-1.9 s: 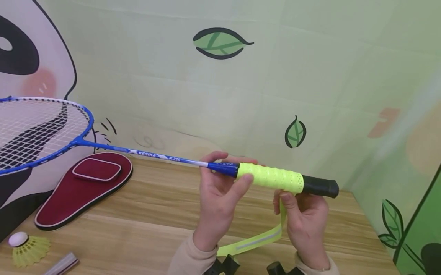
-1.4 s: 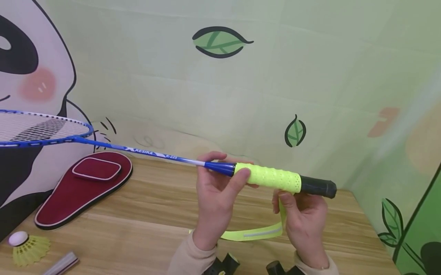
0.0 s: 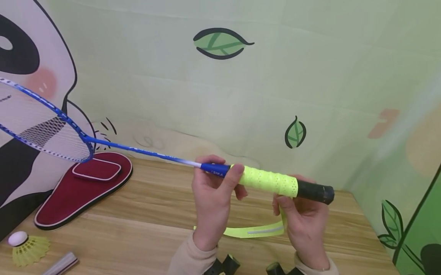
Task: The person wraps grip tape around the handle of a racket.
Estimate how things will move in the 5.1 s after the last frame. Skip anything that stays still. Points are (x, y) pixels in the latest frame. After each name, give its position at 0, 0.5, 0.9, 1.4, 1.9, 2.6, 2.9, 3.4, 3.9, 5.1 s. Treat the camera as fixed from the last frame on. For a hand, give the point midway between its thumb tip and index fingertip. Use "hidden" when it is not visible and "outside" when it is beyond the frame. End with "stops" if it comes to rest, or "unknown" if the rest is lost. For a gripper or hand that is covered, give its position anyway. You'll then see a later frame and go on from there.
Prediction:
blue badminton racket: (167, 157) (169, 155) (162, 159) (164, 159) (164, 159) (161, 158) (160, 158) (158, 159) (158, 158) (164, 157)

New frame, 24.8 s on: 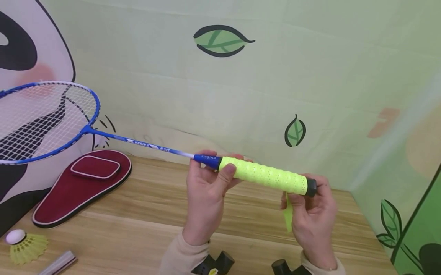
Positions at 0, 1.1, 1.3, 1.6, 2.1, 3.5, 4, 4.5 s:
blue badminton racket: (159, 147) (159, 151) (158, 151) (159, 148) (158, 151) (156, 159) stops

